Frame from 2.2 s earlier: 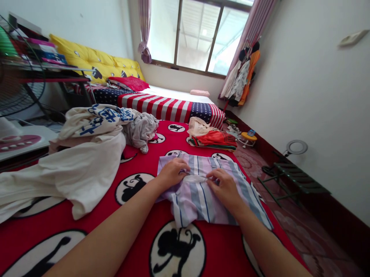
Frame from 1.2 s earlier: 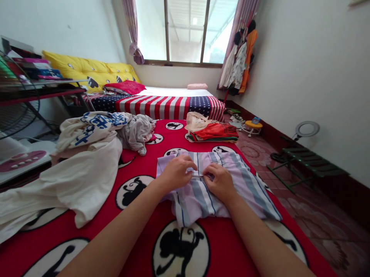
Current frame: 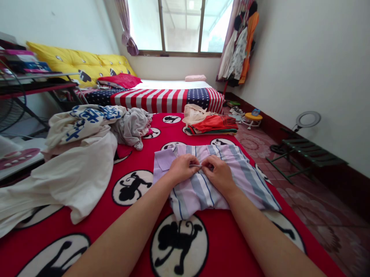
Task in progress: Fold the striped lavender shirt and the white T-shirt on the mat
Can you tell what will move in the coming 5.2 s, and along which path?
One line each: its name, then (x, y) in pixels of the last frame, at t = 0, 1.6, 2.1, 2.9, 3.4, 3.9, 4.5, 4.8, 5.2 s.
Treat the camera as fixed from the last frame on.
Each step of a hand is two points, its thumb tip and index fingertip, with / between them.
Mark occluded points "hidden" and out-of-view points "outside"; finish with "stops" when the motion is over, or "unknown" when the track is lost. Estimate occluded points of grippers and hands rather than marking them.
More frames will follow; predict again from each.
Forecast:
striped lavender shirt: (209, 183) (208, 175) (204, 143) (201, 117) (210, 117) (208, 121) stops
left hand: (199, 168)/(198, 167) (167, 146)/(169, 142) (162, 146)/(164, 142) (168, 150)/(171, 148) stops

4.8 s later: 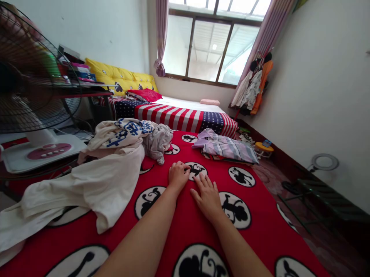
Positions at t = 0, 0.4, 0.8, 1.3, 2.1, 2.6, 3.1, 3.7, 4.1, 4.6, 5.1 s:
white T-shirt with blue print: (119, 133) (119, 133) (119, 133) (119, 133) (119, 133) (119, 133) (119, 133) (119, 133) (119, 133) (119, 133) (120, 115)
light gray garment: (158, 141) (158, 141) (158, 141) (158, 141) (176, 149) (177, 153) (187, 174) (168, 164) (150, 153) (150, 164) (150, 164)
left hand: (188, 170)/(190, 169) (188, 170)/(190, 169) (188, 169)/(190, 169) (185, 165)/(187, 162) (210, 161)/(208, 159) (218, 175)/(220, 171) (176, 155)/(170, 147) (169, 172)/(177, 166) (129, 155)/(140, 157) (144, 141)/(137, 124) (112, 95)/(110, 90)
right hand: (192, 189)/(194, 177) (192, 189)/(194, 177) (193, 188)/(194, 177) (193, 188)/(194, 178) (205, 177)/(206, 168) (212, 176)/(210, 172) (209, 184)/(204, 179) (183, 197)/(178, 195) (183, 197)/(178, 196) (183, 197)/(179, 197) (185, 192)/(181, 192)

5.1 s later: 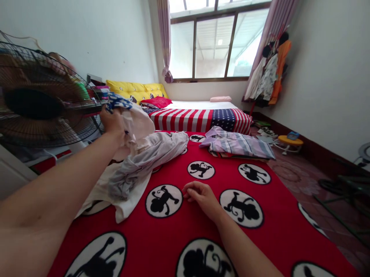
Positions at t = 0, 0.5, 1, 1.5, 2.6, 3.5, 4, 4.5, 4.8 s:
white T-shirt with blue print: (128, 123) (216, 188) (217, 188) (213, 180) (263, 221) (205, 215) (213, 199) (215, 216) (214, 228)
left hand: (120, 108)/(119, 104) (202, 198)/(204, 192) (199, 185)/(197, 171) (174, 153)/(176, 153) unknown
right hand: (187, 188)/(184, 188) (280, 156)/(270, 152) (220, 176)/(224, 167) (250, 155)/(252, 153) (287, 171)/(270, 178) (220, 175)/(222, 175) unknown

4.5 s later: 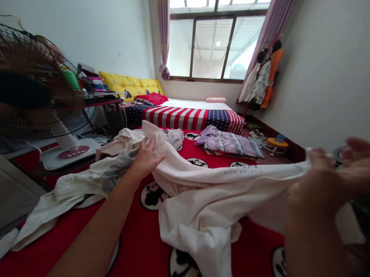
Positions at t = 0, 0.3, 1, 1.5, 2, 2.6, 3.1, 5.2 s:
white T-shirt with blue print: (211, 200) (207, 213) (195, 211) (204, 221) (201, 227) (201, 228) (198, 212) (192, 207)
left hand: (163, 153)/(156, 138) (171, 176)/(173, 177) (145, 148)/(150, 153) (184, 185)/(189, 172) (186, 182)/(192, 177) (175, 180)/(173, 178) (169, 149)/(163, 151) (158, 160)/(161, 156)

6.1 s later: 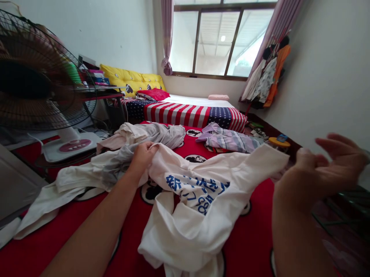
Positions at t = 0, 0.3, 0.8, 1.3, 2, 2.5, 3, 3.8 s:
white T-shirt with blue print: (194, 202) (194, 203) (195, 200) (195, 202) (202, 182) (216, 185) (222, 187) (225, 185)
left hand: (160, 145)/(158, 148) (164, 151)/(162, 148) (164, 144)/(163, 141) (168, 148)/(169, 147) (177, 148)/(176, 148) (177, 158)/(177, 159) (183, 181)/(190, 167) (201, 180)/(195, 165)
right hand: (245, 170)/(243, 166) (230, 160)/(236, 149) (241, 160)/(240, 161) (230, 163)/(231, 165) (151, 258)/(156, 216) unknown

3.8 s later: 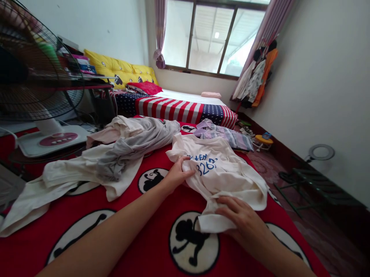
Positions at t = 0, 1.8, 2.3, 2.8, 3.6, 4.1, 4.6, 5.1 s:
white T-shirt with blue print: (220, 175) (199, 211) (201, 212) (206, 209) (198, 203) (201, 192) (202, 197) (202, 197)
left hand: (198, 171)/(191, 159) (120, 209)/(130, 207) (206, 180)/(204, 167) (205, 181)/(203, 169) (191, 150)/(187, 147) (190, 141)/(191, 139) (201, 153)/(197, 146) (201, 154)/(198, 146)

